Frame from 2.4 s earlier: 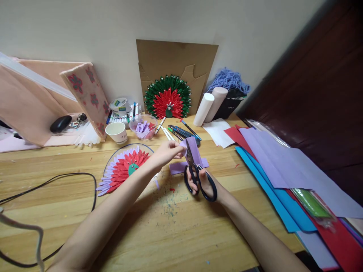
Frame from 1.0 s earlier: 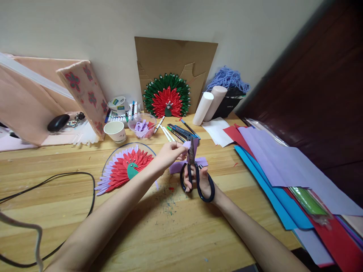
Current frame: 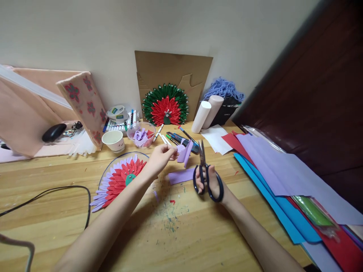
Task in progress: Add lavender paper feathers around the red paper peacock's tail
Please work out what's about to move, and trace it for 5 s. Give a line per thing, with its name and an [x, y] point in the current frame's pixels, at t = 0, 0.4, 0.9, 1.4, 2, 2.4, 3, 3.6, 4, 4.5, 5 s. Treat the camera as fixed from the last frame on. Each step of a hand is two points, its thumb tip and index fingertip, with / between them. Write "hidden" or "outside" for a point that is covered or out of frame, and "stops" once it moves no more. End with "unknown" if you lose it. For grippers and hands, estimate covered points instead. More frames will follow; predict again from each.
black-handled scissors: [205, 172] [206, 166] stops
small lavender paper feather piece: [181, 152] [182, 157] [188, 171] [187, 176] [186, 179] stops
left hand: [178, 148]/[178, 153] [181, 155]/[181, 156] [188, 171]/[191, 169] [187, 176]/[186, 178] [186, 174]/[186, 180] [186, 177]/[186, 180] [184, 182]/[191, 175] [185, 181]/[187, 179] [183, 180]/[186, 178] [184, 179]/[185, 176] [184, 182]/[181, 186]
right hand: [209, 165]/[197, 177] [207, 170]/[211, 170] [192, 172]/[189, 169] [190, 177]/[188, 177] [190, 178]/[186, 178] [188, 177]/[187, 177] [188, 176]/[188, 179] [190, 179]/[188, 178] [191, 177]/[192, 178] [191, 176]/[191, 175] [192, 179]/[193, 180]

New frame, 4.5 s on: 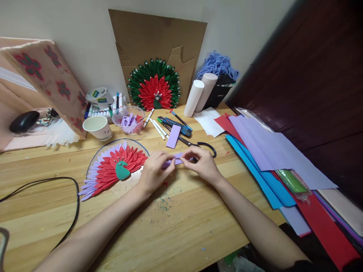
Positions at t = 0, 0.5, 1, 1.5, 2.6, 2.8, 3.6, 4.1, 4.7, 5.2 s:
left hand: [175, 163]/[176, 160] [175, 166]/[172, 169] [175, 166]/[174, 168] [176, 164]/[176, 167] [172, 164]/[172, 166] [173, 163]/[172, 166] [174, 164]/[181, 156] [177, 166]/[178, 164] stops
right hand: [182, 159]/[182, 159] [183, 162]/[184, 163] [179, 165]/[178, 165] [180, 164]/[178, 166] [187, 160]/[187, 160] [186, 159]/[185, 155] [179, 159]/[179, 157] [180, 164]/[179, 163] stops

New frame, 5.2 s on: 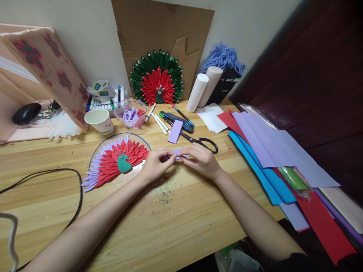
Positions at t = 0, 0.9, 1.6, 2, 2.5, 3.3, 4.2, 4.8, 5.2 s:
right hand: [182, 158]/[179, 156] [179, 156]/[179, 154] [182, 157]/[187, 155] [185, 151]/[186, 150] [180, 155]/[178, 152] [180, 156]/[178, 151] [179, 156]/[180, 156] [181, 152]/[183, 152] [181, 151]/[182, 147]

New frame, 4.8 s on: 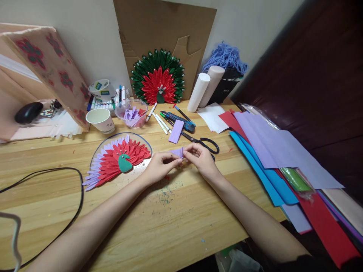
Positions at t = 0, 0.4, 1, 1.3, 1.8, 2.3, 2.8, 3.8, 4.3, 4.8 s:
left hand: [183, 161]/[184, 164] [182, 158]/[181, 164] [182, 158]/[183, 165] [183, 160]/[184, 164] [180, 156]/[180, 162] [179, 157]/[180, 151] [176, 157]/[180, 153] [176, 157]/[178, 156] stops

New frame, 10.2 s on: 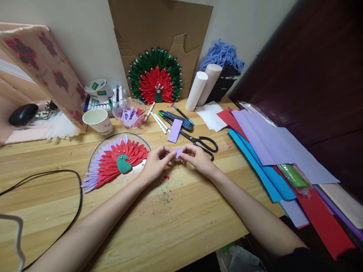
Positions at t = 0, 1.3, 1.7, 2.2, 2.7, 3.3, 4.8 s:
small lavender paper feather piece: [178, 154] [179, 154] [179, 153] [146, 177] [28, 214] outside outside
left hand: [176, 153]/[174, 155] [179, 156]/[178, 162] [179, 155]/[178, 161] [144, 178]/[143, 182] [20, 228]/[41, 212] outside outside
right hand: [177, 154]/[180, 156] [180, 152]/[181, 153] [180, 150]/[181, 153] [147, 174]/[148, 175] [14, 220]/[35, 212] outside outside

